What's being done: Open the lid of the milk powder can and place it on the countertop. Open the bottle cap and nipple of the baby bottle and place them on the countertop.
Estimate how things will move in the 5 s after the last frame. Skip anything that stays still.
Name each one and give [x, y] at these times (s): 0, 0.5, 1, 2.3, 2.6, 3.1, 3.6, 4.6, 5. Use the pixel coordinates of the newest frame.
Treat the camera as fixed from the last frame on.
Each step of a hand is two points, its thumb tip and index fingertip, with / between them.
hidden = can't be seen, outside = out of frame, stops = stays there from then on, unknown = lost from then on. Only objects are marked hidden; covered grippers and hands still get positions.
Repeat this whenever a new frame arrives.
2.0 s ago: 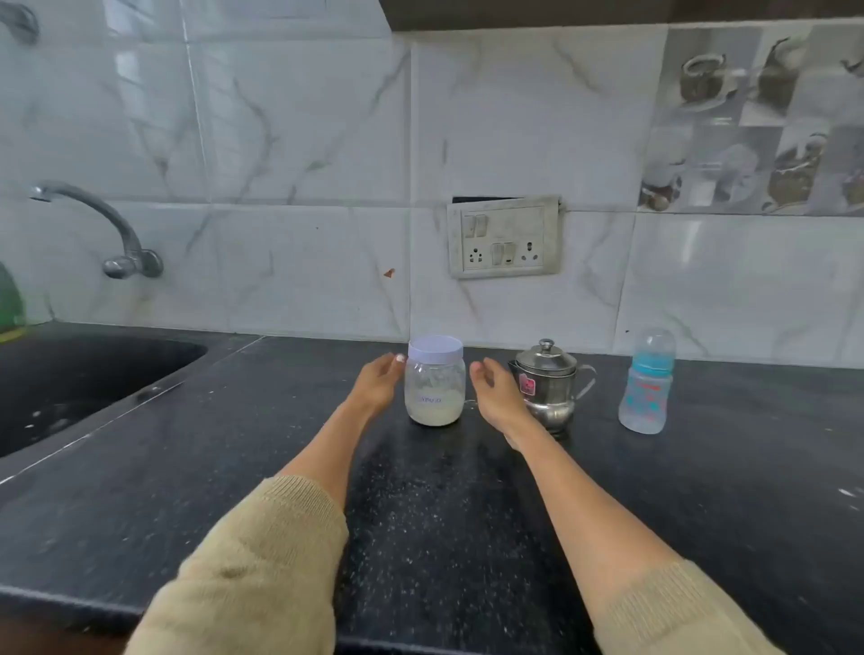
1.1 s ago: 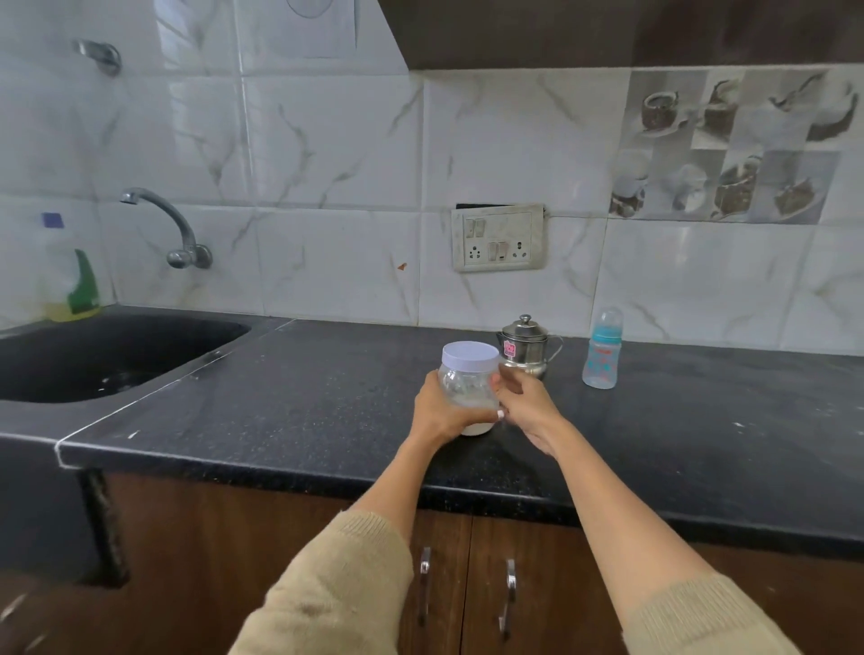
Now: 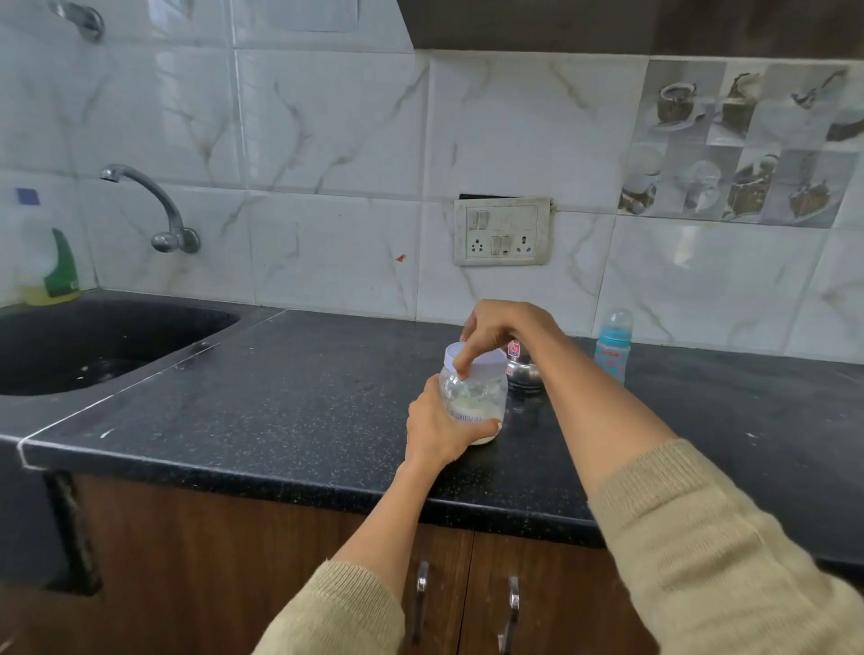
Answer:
clear milk powder jar: [474, 398] [474, 399] [474, 400] [429, 360] stops
lavender jar lid: [475, 358] [477, 359] [476, 358] [453, 421] [436, 432] stops
printed baby bottle: [612, 361] [612, 361] [612, 361] [612, 361] [612, 361] [612, 361] [611, 368] [590, 384] [546, 411]
clear bottle cap: [618, 320] [618, 320] [618, 320] [618, 320] [618, 320] [618, 320] [618, 320] [601, 332] [558, 351]
bottle nipple with blue ring: [616, 335] [616, 335] [616, 335] [616, 335] [616, 335] [616, 335] [616, 335] [598, 348] [555, 374]
left hand: [501, 420]/[451, 374] [499, 432]/[456, 389] [498, 438]/[454, 392] [447, 396]/[424, 375] [446, 392]/[416, 367] [511, 366]/[423, 322] [603, 396]/[537, 356] [605, 398]/[586, 373] [567, 424]/[534, 400]
right hand: [459, 374]/[466, 353] [452, 370]/[466, 349] [458, 365]/[462, 337] [454, 449]/[470, 412] [431, 454]/[466, 423] [497, 388]/[518, 369] [589, 364]/[625, 351] [583, 378]/[602, 364] [538, 412]/[559, 391]

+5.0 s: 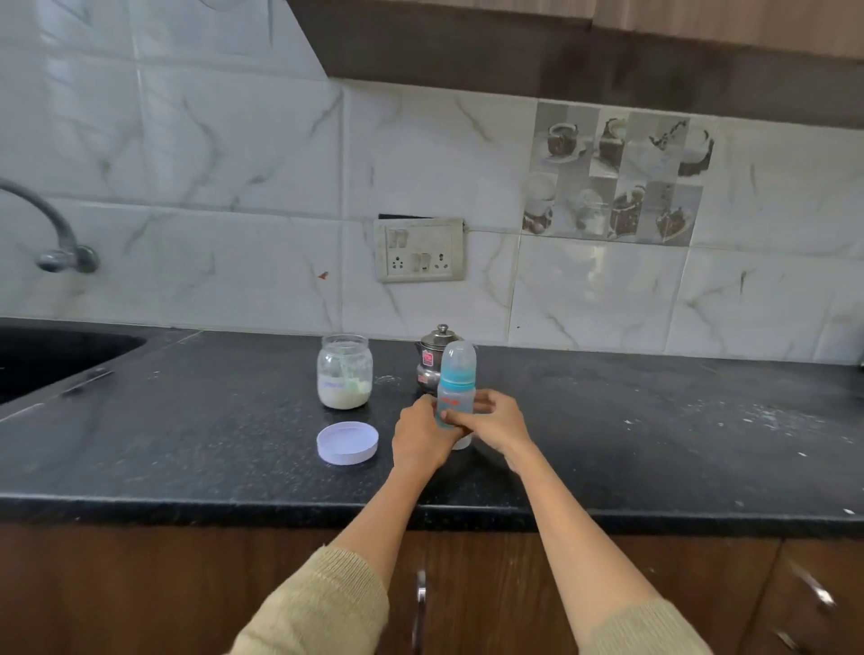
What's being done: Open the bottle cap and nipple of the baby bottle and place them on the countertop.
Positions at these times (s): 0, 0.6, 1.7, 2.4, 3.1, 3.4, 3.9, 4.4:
printed baby bottle: [456, 415] [445, 422] [442, 422] stops
clear bottle cap: [459, 357] [446, 364] [496, 408] stops
bottle nipple with blue ring: [458, 378] [446, 382] [446, 377] [446, 384] [445, 377] [444, 356] [508, 421] [513, 444]
left hand: [469, 424]/[442, 403] [462, 389]/[429, 378] [458, 393]/[421, 375] [459, 396]/[425, 381] stops
right hand: [443, 414]/[465, 394] [424, 352]/[447, 355] [478, 426]/[504, 397] [417, 375]/[448, 366] [452, 372]/[433, 365] [461, 341]/[438, 347] [526, 413]/[498, 408] [524, 429]/[503, 420]

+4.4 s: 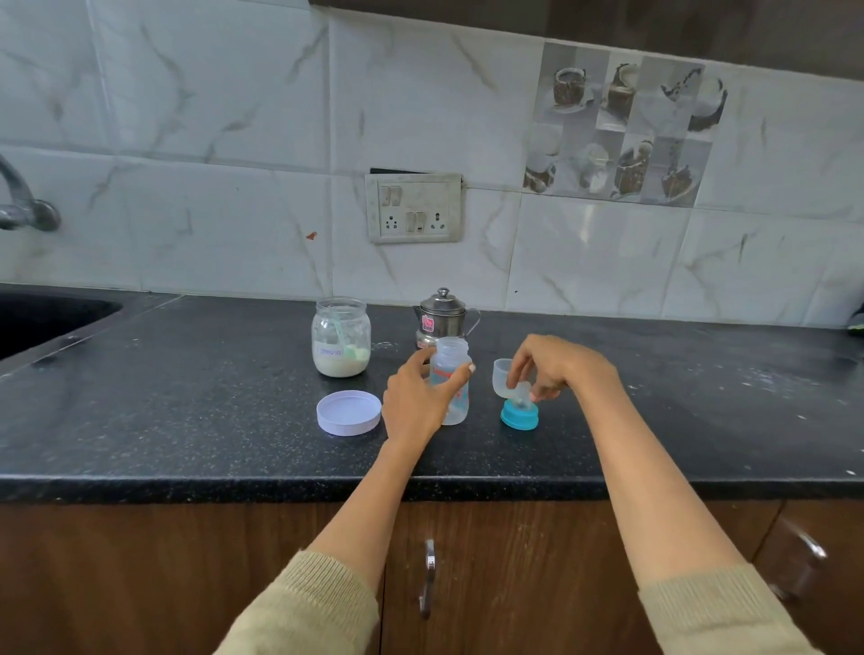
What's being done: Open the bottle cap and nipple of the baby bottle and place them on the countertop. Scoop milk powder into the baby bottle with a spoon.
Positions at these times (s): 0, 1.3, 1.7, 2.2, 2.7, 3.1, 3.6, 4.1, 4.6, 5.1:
printed baby bottle: [450, 385] [426, 388] [426, 388] [426, 388] [426, 388] [426, 388] [426, 388] [426, 388] [426, 388] [447, 385]
light green spoon: [342, 334] hidden [354, 341] [350, 340] [347, 340] [339, 333] [351, 311] [361, 311] [423, 292] [465, 328]
left hand: [471, 363]/[432, 346] [359, 363]/[328, 336] [358, 372]/[325, 332] [362, 372]/[328, 333] [359, 374]/[324, 335] [357, 371]/[320, 337] [359, 371]/[323, 339] [359, 371]/[319, 340] [448, 375]/[389, 330] [463, 392]/[433, 369]
right hand: [531, 395]/[509, 386] [341, 314]/[325, 309] [353, 319]/[353, 311] [346, 313]/[348, 307] [331, 301]/[331, 311] [335, 309]/[333, 311] [364, 302]/[360, 302] [382, 303]/[384, 307] [449, 288]/[450, 290] [494, 329]/[495, 332]

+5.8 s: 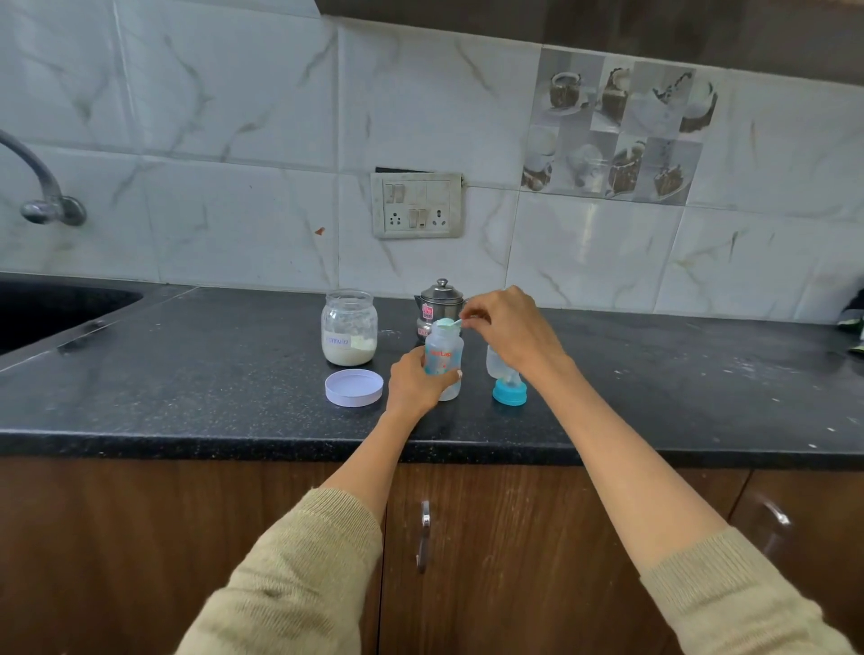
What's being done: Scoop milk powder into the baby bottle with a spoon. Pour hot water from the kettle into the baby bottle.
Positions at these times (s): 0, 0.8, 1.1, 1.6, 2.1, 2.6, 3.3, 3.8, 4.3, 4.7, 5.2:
light green spoon: [451, 323] [450, 323] [453, 322] [462, 313] [392, 273] [347, 290] [358, 325] stops
left hand: [459, 371]/[435, 354] [457, 369]/[433, 352] [457, 370]/[432, 351] [461, 370]/[435, 355] [376, 307]/[343, 288] [359, 358]/[336, 342] [366, 336]/[308, 320] [472, 348]/[397, 315] [459, 389]/[436, 360] [461, 386]/[446, 358] [464, 383]/[445, 354]
right hand: [464, 316]/[461, 312] [468, 323]/[462, 320] [473, 317]/[473, 316] [485, 309]/[485, 312] [413, 273]/[415, 276] [352, 279]/[362, 278] [372, 268]/[385, 271] [471, 275]/[488, 283] [472, 276]/[477, 289] [461, 295]/[460, 300] [463, 304]/[459, 306]

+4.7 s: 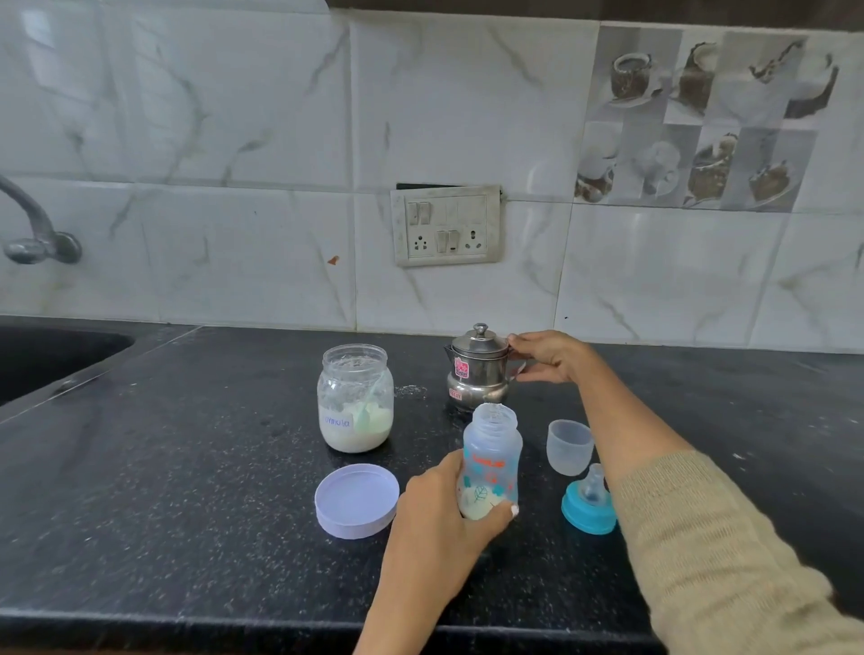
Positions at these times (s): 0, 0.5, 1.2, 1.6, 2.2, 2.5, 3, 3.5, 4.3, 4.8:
printed baby bottle: [490, 465] [490, 465] [489, 463] [476, 446] stops
small steel kettle: [478, 367] [479, 370] [506, 356] [557, 355] [593, 450] [573, 446] [559, 438] [566, 438] [574, 430] [569, 428]
left hand: [516, 508]/[491, 457] [521, 505]/[489, 451] [518, 506]/[485, 453] [503, 492]/[461, 452] stops
right hand: [506, 344]/[503, 347] [509, 356]/[503, 356] [541, 344]/[536, 340] [600, 320]/[581, 314] [625, 375]/[606, 372] [609, 372]/[590, 372] [593, 367]/[570, 361] [593, 358]/[570, 353] [582, 341]/[567, 344] [573, 333]/[558, 336]

